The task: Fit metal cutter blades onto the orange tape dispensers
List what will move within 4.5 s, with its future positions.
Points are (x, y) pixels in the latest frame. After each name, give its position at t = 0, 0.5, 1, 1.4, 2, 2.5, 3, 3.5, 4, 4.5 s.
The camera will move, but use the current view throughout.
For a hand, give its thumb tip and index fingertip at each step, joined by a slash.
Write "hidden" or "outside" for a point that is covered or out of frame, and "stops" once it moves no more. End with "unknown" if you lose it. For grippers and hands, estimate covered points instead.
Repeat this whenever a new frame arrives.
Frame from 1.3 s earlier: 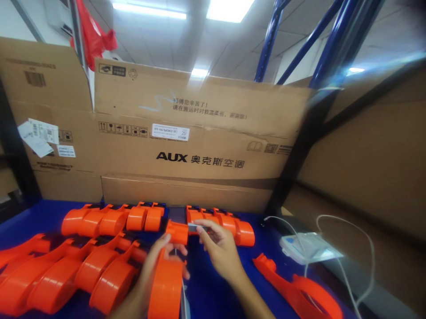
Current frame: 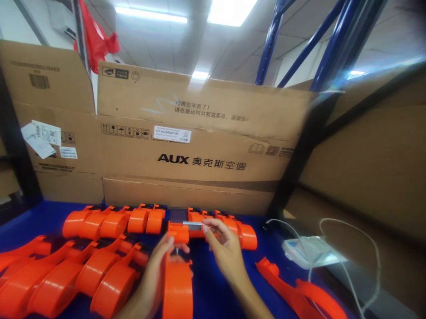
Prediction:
orange tape dispenser: (178, 277) (177, 277) (177, 277) (157, 260) (168, 270) (179, 280) (180, 285) (177, 286) (176, 291) (175, 290)
metal cutter blade: (193, 225) (187, 225) (180, 225) (153, 214) (166, 217) (176, 227) (179, 230) (184, 234) stops
black plastic blade cover: hidden hidden hidden hidden hidden (190, 229) (182, 236) (183, 240) stops
left hand: (178, 236)/(183, 243) (177, 234)/(180, 250) (174, 232)/(178, 254) (152, 225)/(160, 234) (161, 229)/(172, 242) (181, 238)/(182, 243) (186, 243)/(184, 243) (186, 246)/(184, 249) (190, 246)/(186, 252) (188, 245)/(183, 249)
right hand: (203, 224)/(202, 221) (198, 229)/(196, 230) (193, 233)/(187, 230) (186, 267)/(171, 250) (178, 263)/(176, 261) (199, 235)/(195, 224) (193, 241)/(186, 230) (207, 232)/(205, 240) (213, 267)/(227, 288) (206, 249)/(208, 253)

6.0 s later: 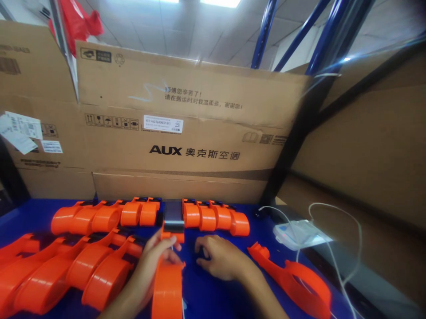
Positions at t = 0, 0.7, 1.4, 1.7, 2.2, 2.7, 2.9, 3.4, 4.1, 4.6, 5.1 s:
orange tape dispenser: (168, 280) (172, 275) (171, 274) (173, 274) (175, 274) (174, 274) (173, 277) (175, 280) (167, 276) (187, 279) (180, 270)
blue plastic side clip: hidden (194, 227) (193, 228) (189, 226) (186, 235) (187, 237) (188, 231) (183, 238) (168, 230) (179, 239) (168, 231)
left hand: (177, 234)/(175, 237) (177, 234)/(172, 224) (174, 230)/(173, 225) (174, 229)/(173, 224) (178, 233)/(173, 223) (177, 230)/(172, 219) (179, 234)/(170, 214) (186, 245)/(187, 224) (167, 225)/(177, 227) (178, 238)/(179, 226) (167, 230)/(172, 221)
right hand: (201, 259)/(197, 252) (194, 226)/(194, 220) (191, 226)/(188, 217) (191, 227)/(187, 223) (188, 235)/(191, 242) (190, 237)/(194, 243) (196, 225)/(191, 214) (188, 234)/(187, 221) (192, 271)/(192, 268) (199, 229)/(203, 236) (189, 227)/(186, 230)

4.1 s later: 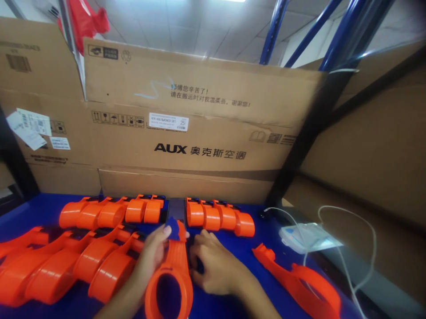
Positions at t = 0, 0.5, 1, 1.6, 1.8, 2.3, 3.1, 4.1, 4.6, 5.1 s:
orange tape dispenser: (171, 275) (191, 278) (184, 269) (192, 255) (191, 255) (190, 252) (168, 230) (170, 225) (188, 240) (178, 238)
blue plastic side clip: (172, 229) (183, 238) (172, 229) (177, 227) (178, 227) (180, 229) hidden hidden (200, 216) (194, 217)
left hand: (171, 223)/(181, 226) (182, 237)/(184, 224) (171, 228)/(177, 220) (172, 227)/(170, 215) (174, 228)/(169, 214) (173, 229)/(168, 210) (176, 231)/(168, 214) (172, 235)/(167, 210) (195, 265)/(182, 214) (189, 261)/(173, 218)
right hand: (195, 270)/(196, 267) (203, 229)/(207, 236) (194, 226)/(190, 229) (194, 228)/(194, 220) (192, 229)/(193, 220) (191, 232)/(192, 217) (182, 253)/(183, 224) (186, 246)/(190, 217) (208, 215)/(208, 234) (198, 219)/(199, 238)

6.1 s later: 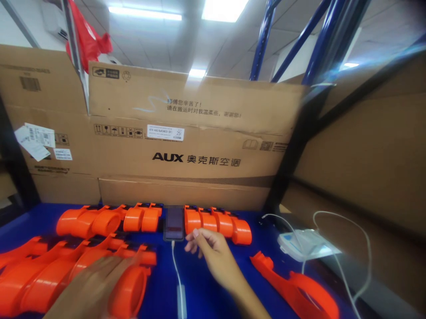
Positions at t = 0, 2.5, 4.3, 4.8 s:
orange tape dispenser: (296, 287) (239, 283) (164, 271) (166, 273)
metal cutter blade: (181, 301) (181, 301) (189, 293) (193, 263)
left hand: (129, 306)/(136, 258) (190, 255)/(193, 256) (161, 238)/(174, 243) (166, 238)/(173, 243)
right hand: (193, 227)/(186, 241) (243, 270)/(241, 269) (199, 294)/(195, 278) (205, 266)/(204, 269)

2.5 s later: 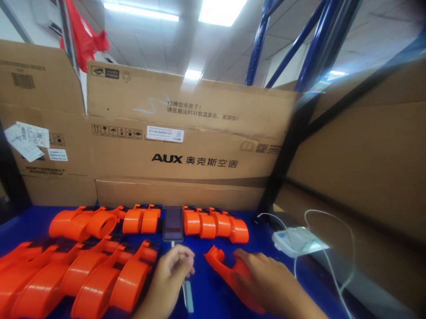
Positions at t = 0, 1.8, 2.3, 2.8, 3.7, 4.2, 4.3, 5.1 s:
orange tape dispenser: (238, 280) (171, 271) (172, 273) (179, 275) (169, 278) stops
metal cutter blade: (188, 296) (191, 293) (194, 263) (190, 247) (196, 225) (196, 228) (196, 229) (187, 227)
left hand: (191, 255)/(194, 256) (163, 239)/(175, 244) (168, 239)/(174, 244) (171, 246)/(172, 233) (172, 239)/(167, 226) (168, 233)/(165, 226) stops
right hand: (242, 268)/(239, 267) (201, 292)/(196, 277) (205, 266)/(204, 268) (188, 243)/(192, 244) (199, 225)/(197, 224) (198, 228)/(196, 229) (197, 229)/(197, 231) (197, 226)/(197, 225)

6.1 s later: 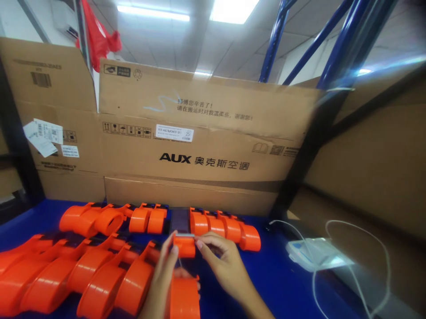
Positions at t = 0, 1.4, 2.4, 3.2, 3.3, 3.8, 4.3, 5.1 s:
orange tape dispenser: (184, 288) (182, 287) (185, 289) (165, 288) (165, 287) (171, 299) (181, 297) (182, 294)
metal cutter blade: (186, 236) (183, 236) (181, 233) (171, 228) (172, 228) (180, 236) (182, 236) (178, 236)
black plastic blade cover: hidden (190, 202) (183, 239) (172, 235) (173, 235) (181, 244) (183, 242) (179, 242)
blue plastic side clip: hidden hidden hidden hidden hidden hidden (215, 233) (202, 236)
left hand: (179, 242)/(175, 234) (175, 244)/(173, 241) (179, 245)/(172, 237) (163, 241)/(168, 236) (164, 242)/(169, 235) (175, 252)/(169, 231) (188, 254)/(181, 240) (186, 248)/(179, 241)
right hand: (198, 239)/(194, 245) (186, 207)/(184, 200) (195, 246)/(187, 234) (193, 283)/(186, 279) (199, 279)/(194, 277) (219, 297)/(214, 272) (206, 230)/(213, 235) (197, 237)/(193, 233)

